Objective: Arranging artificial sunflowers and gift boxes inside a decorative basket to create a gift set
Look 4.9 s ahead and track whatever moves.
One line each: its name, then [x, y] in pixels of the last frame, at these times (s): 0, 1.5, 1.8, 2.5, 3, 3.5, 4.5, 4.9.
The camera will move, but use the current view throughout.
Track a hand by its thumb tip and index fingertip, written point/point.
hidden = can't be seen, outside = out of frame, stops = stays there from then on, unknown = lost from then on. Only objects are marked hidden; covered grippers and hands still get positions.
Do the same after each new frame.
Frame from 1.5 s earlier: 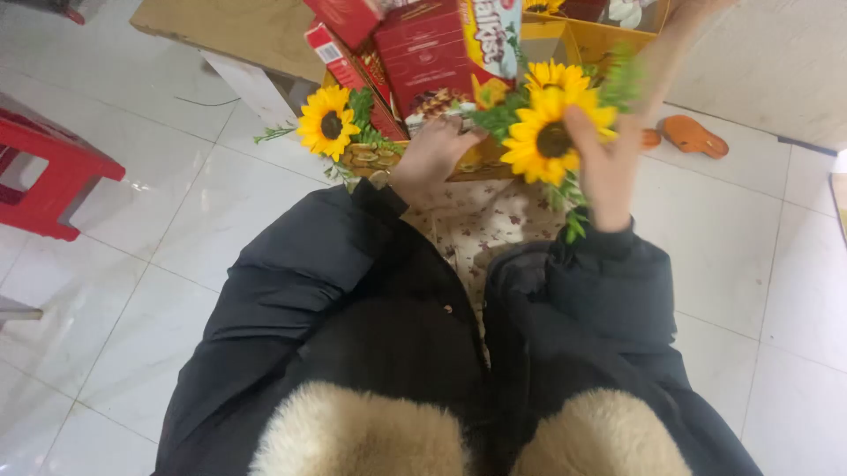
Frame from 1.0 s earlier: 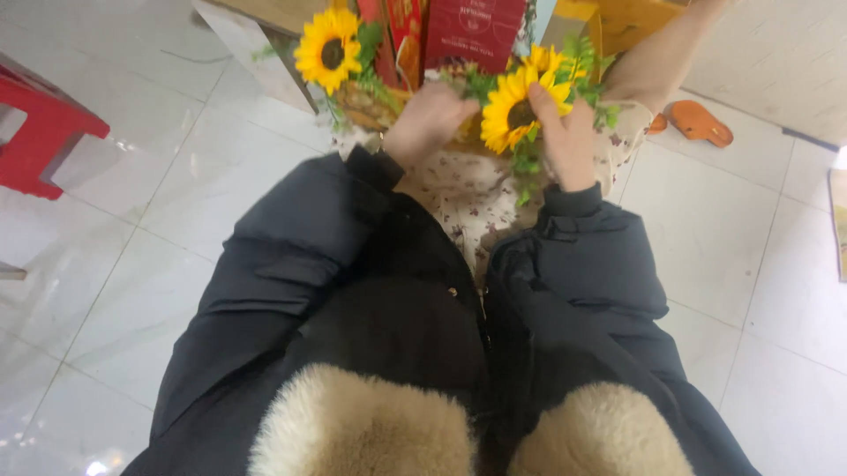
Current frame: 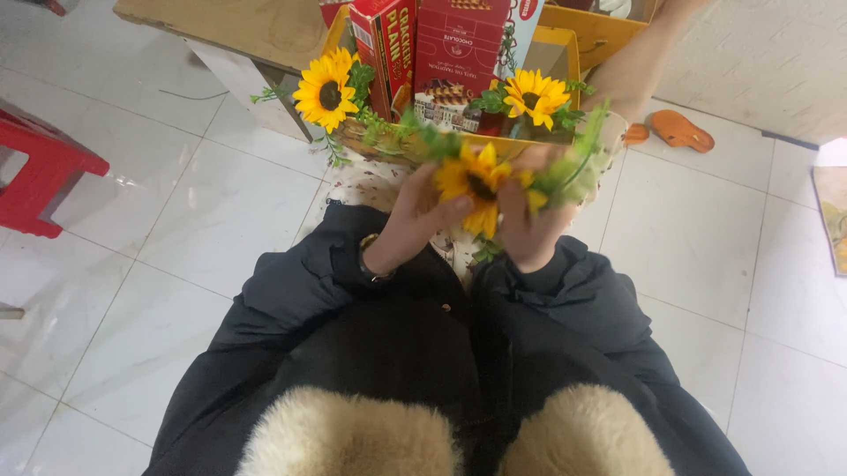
artificial sunflower with fern and leaf sprigs: [482, 185] [476, 209] [476, 200] [485, 199] [480, 202] [470, 210] [411, 169] [386, 161]
left hand: [467, 206]/[478, 169] [475, 213]/[467, 160] [474, 211]/[462, 161] [483, 208]/[481, 160] [475, 212]/[470, 162] [466, 211]/[457, 159] [396, 178]/[392, 145] [380, 162]/[377, 130]
right hand: [518, 165]/[522, 152] [532, 181]/[487, 178] [457, 222]/[476, 176] [502, 186]/[498, 179] [497, 186]/[493, 178] [541, 169]/[514, 172] [554, 157]/[557, 148] [547, 152]/[557, 142]

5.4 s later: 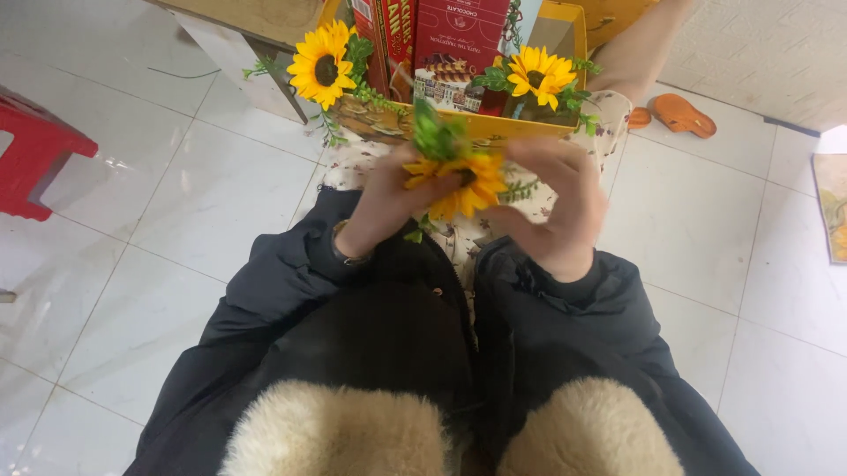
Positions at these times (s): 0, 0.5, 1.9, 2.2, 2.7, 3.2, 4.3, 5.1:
artificial sunflower with fern and leaf sprigs: [459, 178] [458, 183] [467, 189] [470, 199] [471, 223] [449, 189] [407, 155] [428, 170]
left hand: [456, 179]/[455, 154] [456, 183]/[452, 144] [469, 201]/[466, 166] [469, 208]/[470, 177] [464, 232]/[474, 194] [448, 192]/[451, 164] [401, 149]/[407, 140] [416, 165]/[419, 151]
right hand: [476, 202]/[517, 145] [472, 172]/[476, 158] [463, 174]/[481, 158] [473, 176]/[488, 173] [522, 160]/[540, 146] [597, 179]/[582, 93] [482, 198]/[480, 135] [504, 164]/[513, 149]

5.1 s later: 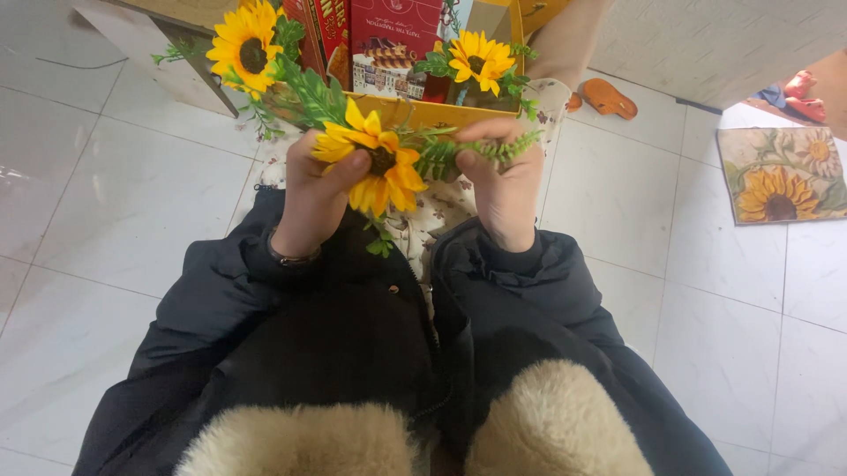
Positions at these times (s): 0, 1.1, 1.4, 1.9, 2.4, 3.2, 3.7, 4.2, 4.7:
artificial sunflower with fern and leaf sprigs: [375, 160] [351, 130] [410, 125] [371, 140] [292, 118] [241, 116] [242, 93] [276, 49] [248, 117]
left hand: [362, 155]/[364, 140] [338, 143]/[351, 113] [324, 139]/[361, 126] [367, 179]/[352, 130] [287, 147]/[295, 116] [268, 148]/[272, 109] [245, 121]/[274, 109] [150, 109]/[229, 46] [239, 128]/[257, 74]
right hand: [451, 153]/[460, 138] [401, 149]/[402, 174] [440, 146]/[418, 146] [397, 160]/[399, 189] [400, 166]/[384, 166] [402, 167]/[387, 165] [394, 207]/[380, 209] [423, 147]/[412, 141] [411, 165]/[399, 151]

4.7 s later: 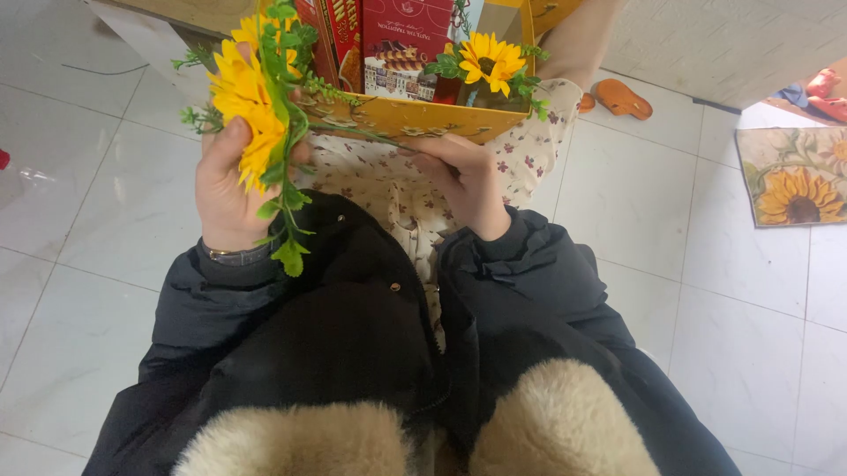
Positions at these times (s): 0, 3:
artificial sunflower with fern and leaf sprigs: [254, 116] [452, 85]
left hand: [245, 127]/[263, 73] outside
right hand: [417, 162]/[404, 149] [493, 156]/[516, 155]

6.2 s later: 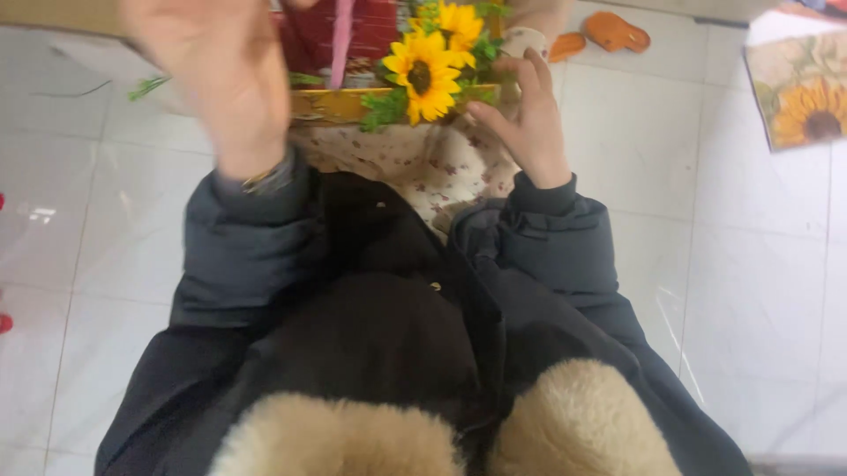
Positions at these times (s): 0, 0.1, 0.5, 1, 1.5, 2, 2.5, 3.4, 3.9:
artificial sunflower with thin green sprigs: hidden hidden [511, 114] [485, 100] [473, 90] [484, 96] [462, 105] [435, 132] [458, 154]
right hand: [473, 107]/[496, 66] [483, 97]/[497, 57] [452, 145]/[445, 116] [456, 135]/[456, 106] [464, 134]/[481, 96] [488, 117]/[494, 90] [459, 139]/[465, 98] [497, 116]/[495, 112] [499, 121]/[504, 107]

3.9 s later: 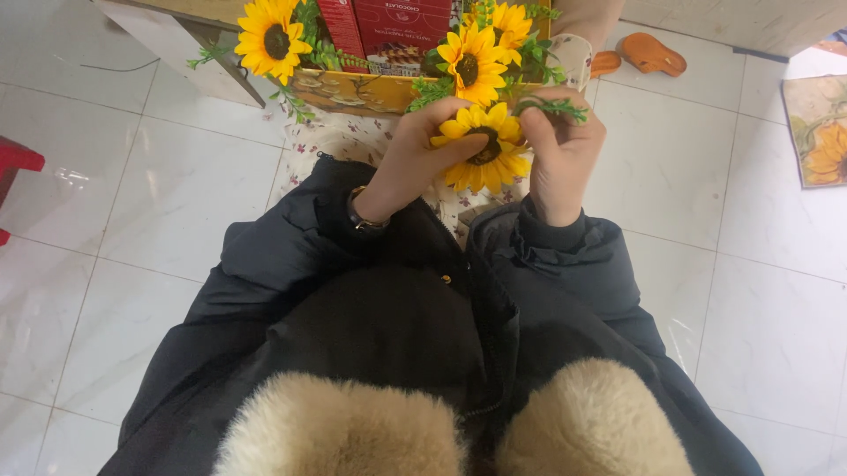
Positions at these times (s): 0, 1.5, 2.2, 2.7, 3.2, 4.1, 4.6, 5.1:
artificial sunflower with thin green sprigs: [482, 145] [466, 164] [469, 174] [469, 176] [471, 178] [471, 183] stops
left hand: [481, 144]/[481, 113] [469, 158]/[473, 146] [473, 160]/[480, 154] [475, 164]/[483, 157] [475, 164]/[482, 156] [475, 169]/[483, 163] stops
right hand: [523, 115]/[528, 102] [507, 118]/[515, 110] [520, 101]/[513, 107] [521, 101]/[511, 108] [517, 100]/[521, 116] [506, 129]/[494, 157] [524, 116]/[510, 146] [561, 100]/[540, 130]

